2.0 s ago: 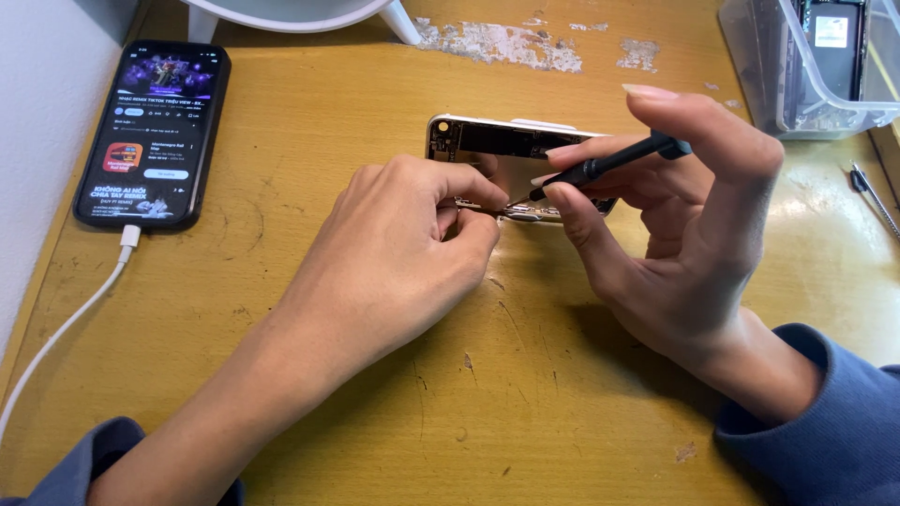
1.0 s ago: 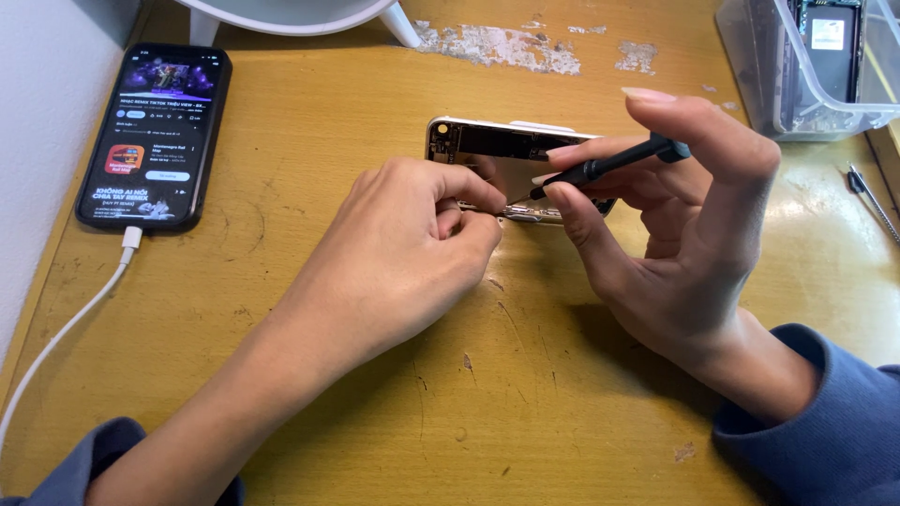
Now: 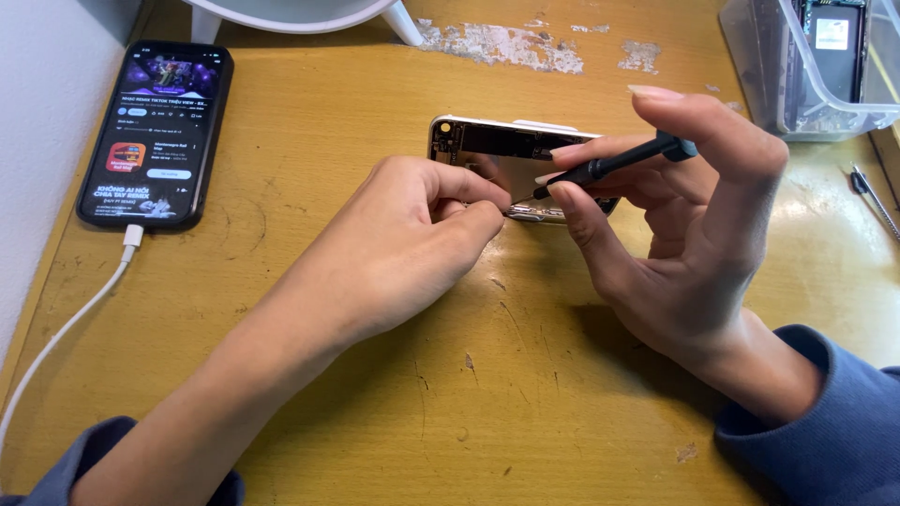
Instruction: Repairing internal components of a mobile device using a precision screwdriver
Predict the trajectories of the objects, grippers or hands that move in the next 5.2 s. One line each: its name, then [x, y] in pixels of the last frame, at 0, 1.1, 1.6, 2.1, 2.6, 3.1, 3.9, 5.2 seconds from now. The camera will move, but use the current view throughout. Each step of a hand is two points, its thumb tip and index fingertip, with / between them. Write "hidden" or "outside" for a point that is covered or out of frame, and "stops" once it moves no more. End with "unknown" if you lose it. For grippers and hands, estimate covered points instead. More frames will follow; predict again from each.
black precision screwdriver: [609, 163] [609, 165] [608, 165] [595, 178] [609, 174] [607, 173] [612, 169] [615, 169]
left hand: [497, 207]/[524, 230] [487, 220]/[495, 259] [491, 192]/[514, 204] [489, 197]/[520, 208] [485, 206]/[510, 226] [486, 207]/[511, 233] [485, 217]/[514, 231] [483, 216]/[511, 250]
right hand: [562, 186]/[655, 109] [559, 191]/[655, 113] [559, 192]/[654, 117] [550, 203]/[635, 133] [563, 193]/[655, 125] [560, 197]/[649, 119] [567, 187]/[655, 113] [568, 187]/[658, 112]

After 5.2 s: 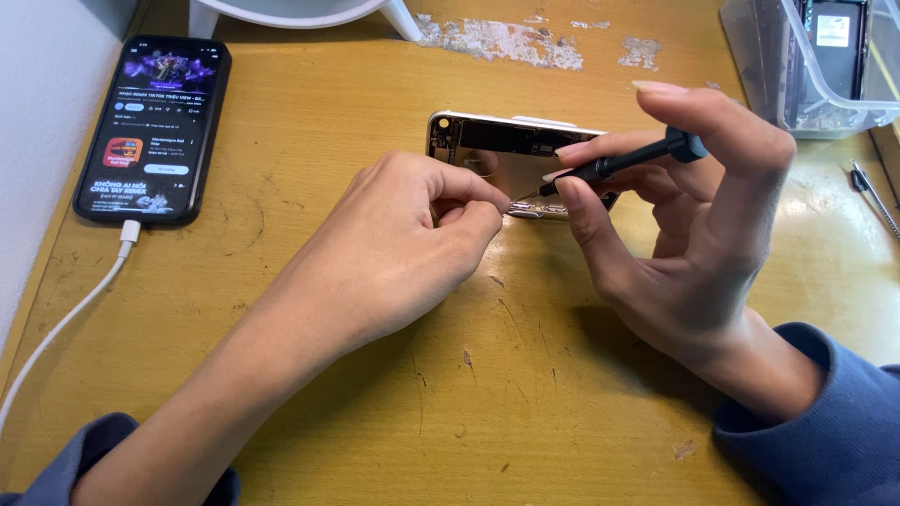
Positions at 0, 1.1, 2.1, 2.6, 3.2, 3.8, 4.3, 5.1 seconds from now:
black precision screwdriver: [615, 164] [611, 163] [604, 167] [605, 166] [604, 168] [606, 167] [603, 167] [595, 178]
left hand: [482, 212]/[511, 246] [481, 210]/[516, 238] [474, 204]/[504, 251] [476, 205]/[513, 222] [477, 203]/[503, 249] [478, 203]/[514, 230] stops
right hand: [568, 183]/[659, 107] [566, 185]/[656, 106] [557, 191]/[642, 112] [559, 188]/[647, 110] [561, 188]/[647, 111] [561, 188]/[647, 111] [557, 190]/[644, 112] [553, 203]/[635, 133]

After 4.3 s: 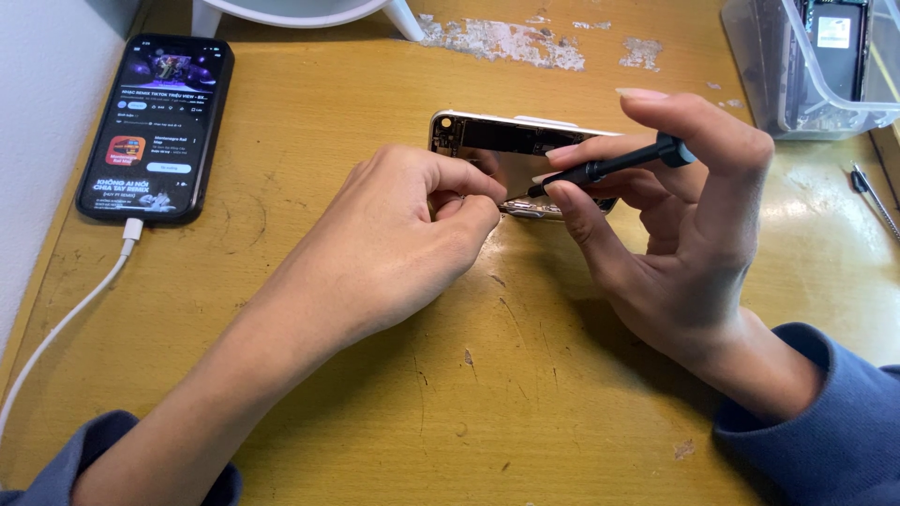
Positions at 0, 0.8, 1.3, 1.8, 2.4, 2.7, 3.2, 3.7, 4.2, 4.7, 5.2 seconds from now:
left hand: [482, 200]/[515, 232] [483, 198]/[515, 230] [480, 218]/[532, 251] [485, 222]/[502, 280] [488, 218]/[530, 236] [484, 208]/[526, 233] [486, 214]/[521, 232] [484, 207]/[522, 229] [486, 213]/[524, 229] [482, 213]/[517, 212] [478, 217]/[512, 221]
right hand: [558, 189]/[645, 112] [555, 202]/[637, 132] [555, 203]/[634, 137] [554, 203]/[639, 136] [554, 201]/[641, 127] stops

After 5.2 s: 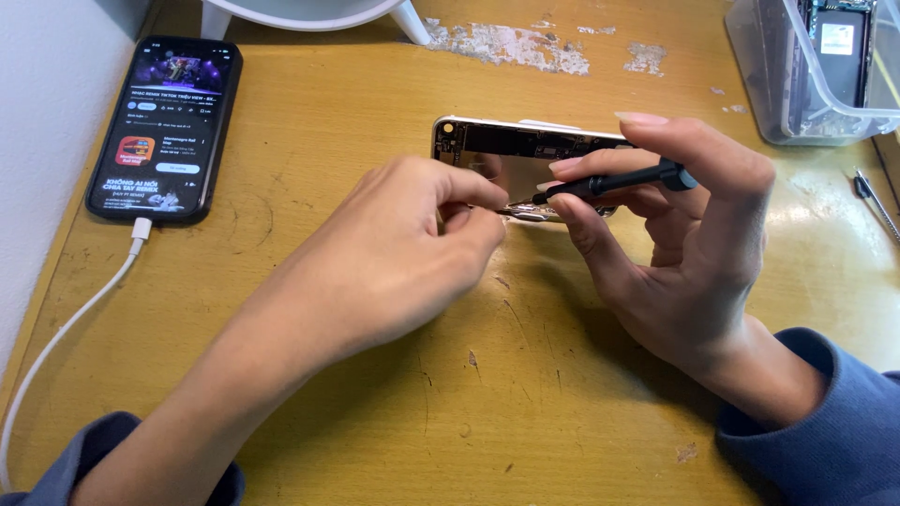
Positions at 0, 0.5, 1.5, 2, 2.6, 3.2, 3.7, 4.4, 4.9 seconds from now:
black precision screwdriver: [606, 183] [607, 185] [606, 185] [608, 185] [609, 183] [601, 188] [625, 178] [640, 167] [703, 133]
left hand: [483, 220]/[516, 225] [479, 195]/[499, 199] [487, 207]/[487, 205] [492, 215]/[483, 212] [502, 220]/[488, 206] [481, 222]/[484, 218] [492, 231]/[486, 226] [504, 226]/[485, 217] [534, 160]/[520, 186]
right hand: [563, 203]/[648, 136] [565, 208]/[645, 139] [563, 206]/[646, 136] [567, 202]/[650, 135] [565, 203]/[650, 133] [559, 205]/[636, 133] [578, 196]/[667, 119] [593, 184]/[688, 107] [651, 151]/[795, 51]

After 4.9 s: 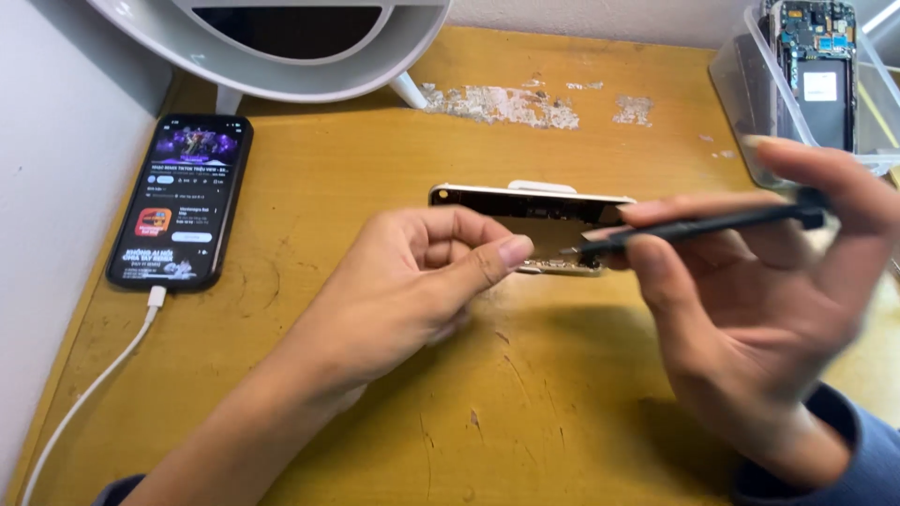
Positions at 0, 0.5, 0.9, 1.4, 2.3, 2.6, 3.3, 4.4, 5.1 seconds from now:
black precision screwdriver: [689, 228] [721, 245] [723, 248] [726, 255] [728, 263] [719, 271] [712, 271] [674, 280] [624, 276]
left hand: [527, 246]/[515, 267] [542, 248]/[526, 279] [541, 255]/[526, 281] [545, 258]/[540, 277] [534, 251]/[526, 261] [535, 249]/[529, 261] [540, 253]/[529, 263] [497, 269]/[511, 288] [508, 273]/[504, 257]
right hand: [640, 240]/[770, 160] [693, 249]/[831, 150] [683, 257]/[817, 167] [686, 267]/[835, 167] [683, 268]/[791, 191] [667, 269]/[837, 200] [654, 284]/[813, 205] [600, 288]/[735, 228] [571, 279]/[666, 250]

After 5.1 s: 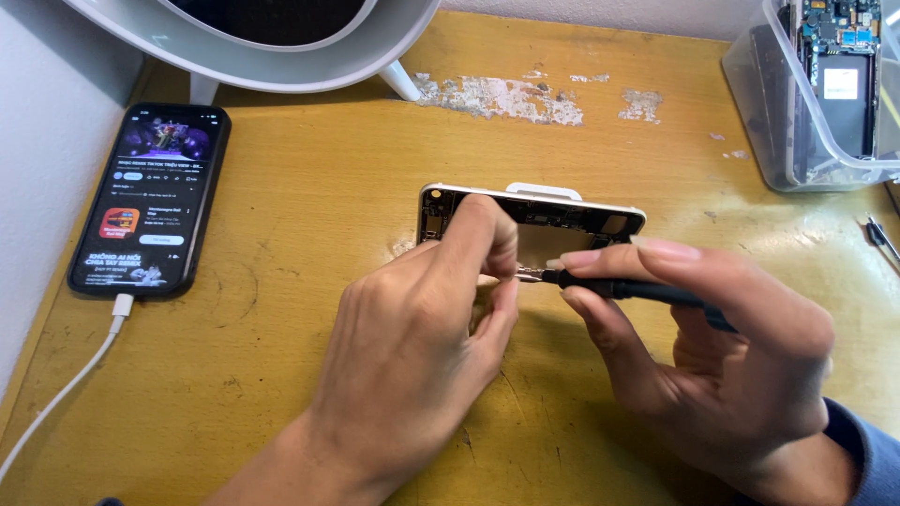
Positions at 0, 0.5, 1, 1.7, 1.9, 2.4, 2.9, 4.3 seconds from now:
black precision screwdriver: [633, 290] [615, 263] [615, 262] [620, 251] [614, 248] [606, 248] [598, 245] [591, 218]
left hand: [504, 282]/[499, 267] [478, 340]/[466, 330] [554, 449]/[511, 347] [574, 372]/[613, 403] [578, 369]/[614, 403] [586, 367]/[624, 409] [622, 383]/[513, 275] [423, 226]/[420, 202]
right hand: [573, 289]/[681, 263] [566, 276]/[655, 211] [561, 271]/[647, 195] [577, 262]/[658, 172] [572, 254]/[649, 172] [564, 254]/[642, 174] [557, 250]/[634, 168] [545, 248]/[614, 121]

